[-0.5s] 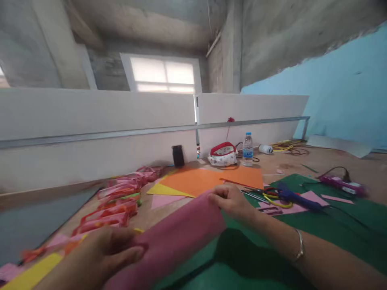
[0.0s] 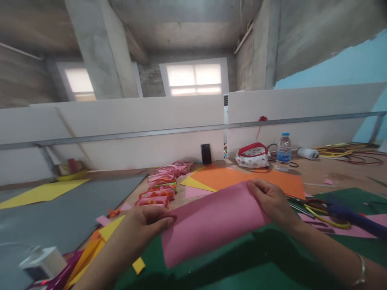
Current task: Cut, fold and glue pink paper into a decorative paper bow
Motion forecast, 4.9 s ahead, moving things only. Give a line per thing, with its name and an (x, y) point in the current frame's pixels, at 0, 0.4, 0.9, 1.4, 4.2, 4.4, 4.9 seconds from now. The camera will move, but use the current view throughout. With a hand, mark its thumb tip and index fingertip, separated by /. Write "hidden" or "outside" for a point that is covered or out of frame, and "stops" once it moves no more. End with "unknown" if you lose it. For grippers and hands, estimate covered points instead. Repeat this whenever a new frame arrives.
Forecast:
pink paper sheet: (213, 222) (214, 237) (218, 239) (205, 233) (223, 228) (215, 214) (215, 232)
left hand: (176, 218)/(174, 225) (180, 237)/(179, 242) (199, 235)/(213, 224) (248, 244)/(252, 237) (193, 271)/(191, 232) (177, 225)/(164, 202) (175, 224)/(173, 228)
right hand: (248, 184)/(246, 191) (240, 200)/(246, 208) (241, 207)/(243, 210) (240, 206)/(242, 209) (242, 210)/(243, 212) (244, 203)/(244, 207) (242, 204)/(241, 205)

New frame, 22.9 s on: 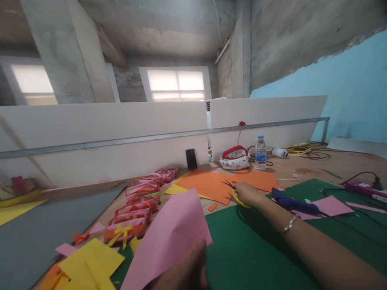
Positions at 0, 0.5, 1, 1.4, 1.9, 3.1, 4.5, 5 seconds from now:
pink paper sheet: hidden hidden (184, 267) (189, 278) (190, 281) (164, 203) (196, 274) (200, 285)
yellow-handled scissors: (238, 195) (247, 200) stops
right hand: (233, 194)/(234, 189) (208, 210)/(206, 213) (214, 251)/(210, 250) (218, 250)/(213, 248) (218, 230)/(211, 228) (209, 228)/(204, 217) (250, 288)/(238, 271) (260, 273)/(258, 286)

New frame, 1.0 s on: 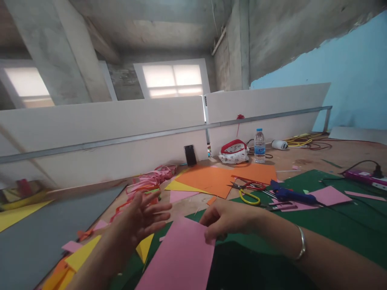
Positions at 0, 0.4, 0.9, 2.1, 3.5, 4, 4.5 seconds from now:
pink paper sheet: (180, 259) (186, 269) (187, 272) (160, 200) (193, 265) (197, 275) (201, 268)
left hand: (158, 193)/(166, 196) (190, 227)/(186, 231) (187, 223)/(185, 229) (148, 202)/(149, 203) unknown
right hand: (210, 243)/(206, 243) (214, 242)/(209, 240) (215, 223)/(208, 222) (206, 221)/(201, 211) (245, 276)/(234, 261) (255, 262)/(254, 274) (228, 217)/(231, 217)

